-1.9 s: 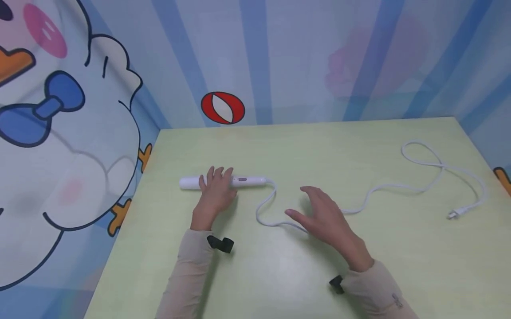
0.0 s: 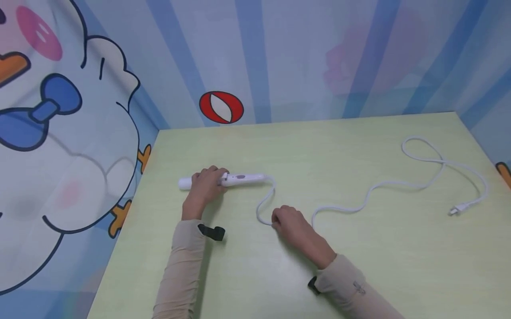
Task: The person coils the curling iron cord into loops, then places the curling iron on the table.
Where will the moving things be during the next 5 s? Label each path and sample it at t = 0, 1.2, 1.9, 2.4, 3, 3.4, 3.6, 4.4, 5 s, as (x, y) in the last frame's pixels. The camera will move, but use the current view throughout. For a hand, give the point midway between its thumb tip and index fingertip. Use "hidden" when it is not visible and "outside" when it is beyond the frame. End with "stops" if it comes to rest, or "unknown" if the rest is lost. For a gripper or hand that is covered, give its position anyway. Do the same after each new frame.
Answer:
white curling iron with cord: (224, 181) (247, 185) (258, 208) (250, 205) (245, 182) (241, 175) (241, 173) (249, 178) (257, 193)
left hand: (229, 179) (250, 186) (260, 210) (255, 206) (247, 185) (244, 177) (244, 175) (253, 180) (261, 195)
right hand: (272, 219) (282, 202) (288, 181) (289, 174) (287, 178) (288, 184) (290, 186) (292, 186) (292, 182)

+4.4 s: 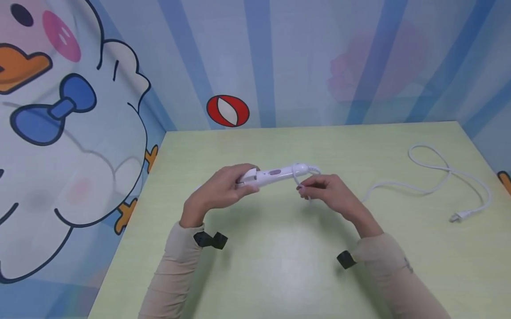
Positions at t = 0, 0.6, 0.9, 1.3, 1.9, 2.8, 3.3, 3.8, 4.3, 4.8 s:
white curling iron with cord: (254, 178) (262, 193) (263, 198) (261, 197) (255, 185) (250, 171) (254, 174) (258, 179) (261, 188) (265, 195)
left hand: (258, 181) (265, 195) (266, 199) (265, 199) (259, 185) (254, 174) (258, 178) (262, 183) (262, 191) (266, 197)
right hand: (296, 188) (296, 184) (300, 175) (305, 168) (299, 168) (286, 182) (292, 183) (295, 184) (301, 178) (301, 166)

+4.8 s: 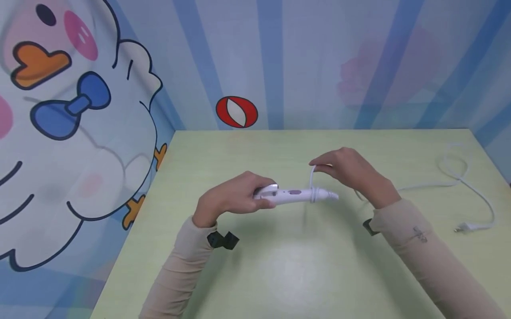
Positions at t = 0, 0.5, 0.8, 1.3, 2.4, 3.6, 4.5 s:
white curling iron with cord: (271, 196) (272, 191) (267, 185) (264, 173) (272, 179) (276, 196) (270, 181)
left hand: (272, 198) (275, 194) (271, 187) (267, 177) (275, 183) (279, 198) (274, 183)
right hand: (308, 168) (306, 164) (304, 167) (299, 177) (306, 184) (309, 169) (303, 175)

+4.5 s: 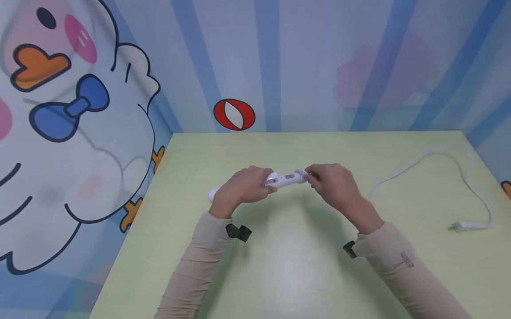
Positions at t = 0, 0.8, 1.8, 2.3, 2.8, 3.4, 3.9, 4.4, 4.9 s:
white curling iron with cord: (268, 182) (269, 172) (271, 184) (273, 190) (273, 195) (272, 190) (267, 183) (263, 175) (264, 174)
left hand: (272, 184) (270, 174) (275, 185) (277, 191) (277, 196) (275, 191) (272, 183) (266, 176) (267, 175)
right hand: (300, 175) (296, 181) (304, 182) (304, 176) (306, 172) (304, 173) (300, 175) (298, 181) (294, 187)

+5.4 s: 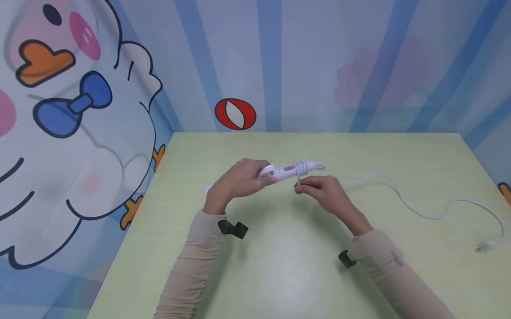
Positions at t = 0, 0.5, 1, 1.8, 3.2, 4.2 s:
white curling iron with cord: (268, 175) (270, 178) (271, 185) (276, 195) (269, 180) (271, 173)
left hand: (271, 176) (273, 178) (273, 186) (278, 195) (273, 180) (275, 173)
right hand: (293, 186) (296, 183) (303, 182) (302, 172) (298, 173) (295, 182)

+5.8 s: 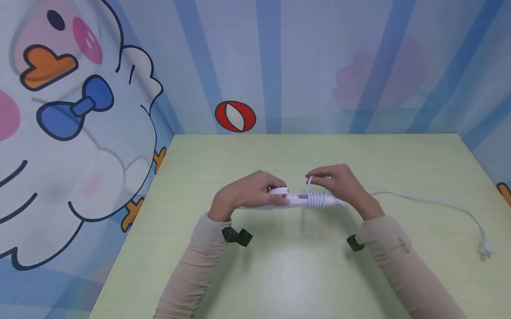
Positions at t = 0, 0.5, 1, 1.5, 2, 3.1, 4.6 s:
white curling iron with cord: (279, 199) (278, 200) (273, 189) (271, 177) (272, 172) (281, 194) (277, 193)
left hand: (284, 198) (282, 198) (278, 186) (274, 175) (276, 170) (285, 193) (281, 190)

